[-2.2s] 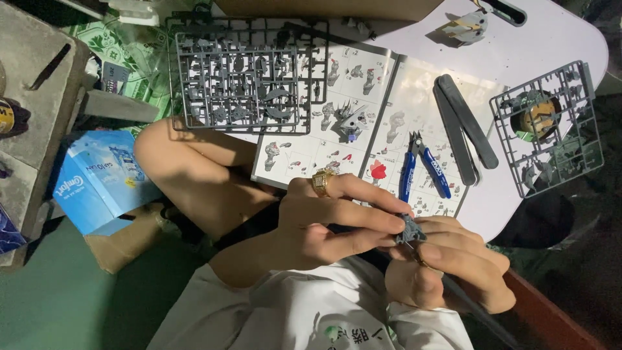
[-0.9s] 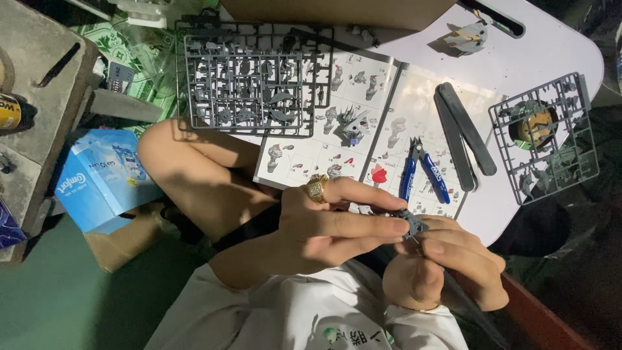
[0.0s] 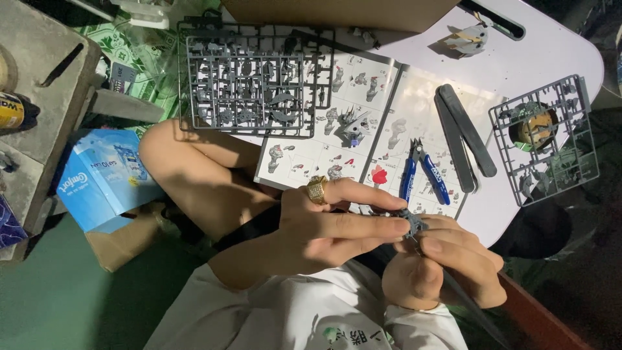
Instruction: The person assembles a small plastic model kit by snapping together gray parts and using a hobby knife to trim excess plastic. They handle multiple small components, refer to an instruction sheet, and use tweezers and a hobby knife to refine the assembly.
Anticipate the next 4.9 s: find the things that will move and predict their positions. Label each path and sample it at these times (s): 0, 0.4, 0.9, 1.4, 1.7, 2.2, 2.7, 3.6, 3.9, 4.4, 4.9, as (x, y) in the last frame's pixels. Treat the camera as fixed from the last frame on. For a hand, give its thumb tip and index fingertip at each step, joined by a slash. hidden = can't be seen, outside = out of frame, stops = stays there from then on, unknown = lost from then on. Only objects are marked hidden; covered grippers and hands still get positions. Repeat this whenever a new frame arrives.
small gray model assembly: (413, 225) (413, 224) (415, 224) (413, 225) (414, 225) (413, 225) (412, 222) (397, 225) (398, 238) (399, 248) (414, 257)
black-handled hobby knife: (457, 289) (456, 288) (457, 291) (456, 290) (457, 290) (455, 288) (474, 292) (486, 270) (497, 273) (504, 262) (535, 288)
left hand: (391, 230)/(394, 227) (389, 231)/(402, 221) (391, 236)/(406, 224) (388, 232)/(403, 227) (388, 233)/(403, 227) (386, 236)/(402, 228) (392, 236)/(406, 224) (387, 227)/(397, 214) (386, 235)/(399, 221) (387, 248)/(401, 229) (399, 270)/(410, 235)
right hand: (433, 268)/(434, 250) (432, 267)/(432, 248) (436, 270)/(440, 254) (432, 270)/(436, 252) (431, 269)/(438, 252) (431, 268)/(434, 251) (455, 266)/(462, 246) (444, 240)/(442, 228) (452, 248)/(447, 239) (455, 250)/(442, 235) (482, 252)/(481, 234)

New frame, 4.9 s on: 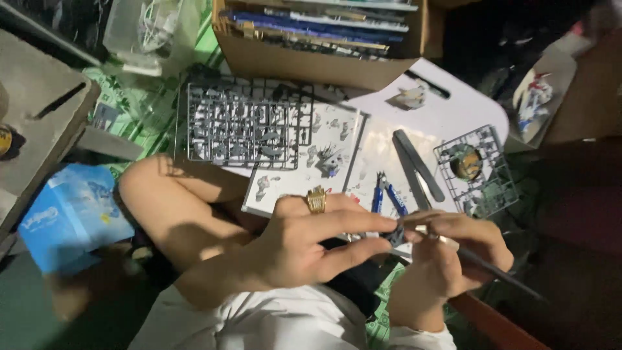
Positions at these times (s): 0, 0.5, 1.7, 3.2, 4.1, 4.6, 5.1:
small gray model assembly: (395, 235) (393, 279) (411, 279) (403, 261) (373, 200) (394, 208) (487, 169)
black-handled hobby knife: (478, 261) (518, 291) (529, 285) (494, 287) (494, 249) (512, 282) (564, 234)
left hand: (384, 247)/(391, 219) (385, 295)/(390, 261) (399, 299)/(399, 272) (389, 275)/(398, 241) (335, 223)/(330, 214) (385, 225)/(383, 204) (477, 185)/(491, 158)
right hand: (440, 240)/(438, 227) (451, 273)/(442, 254) (451, 272)/(438, 256) (412, 257)/(398, 239) (415, 186)/(410, 180) (487, 247)/(480, 248) unknown

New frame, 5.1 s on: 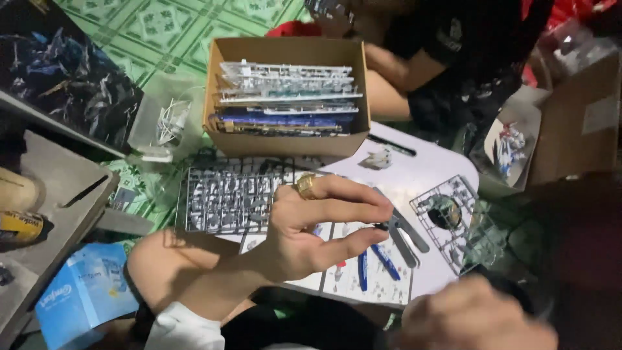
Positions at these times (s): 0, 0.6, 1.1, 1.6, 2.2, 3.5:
small gray model assembly: (387, 224) (427, 174) (372, 122) (371, 110) (363, 113) (400, 113)
black-handled hobby knife: (477, 275) (514, 210) (409, 218) (340, 223) stops
dark gray sanding stick: (410, 229) (410, 229) hidden hidden (401, 179) (423, 152)
left hand: (385, 237)/(385, 215) (431, 191)/(428, 173) (373, 153)/(361, 134) (364, 133)/(355, 104) (356, 133)/(352, 120) (393, 126)/(394, 109)

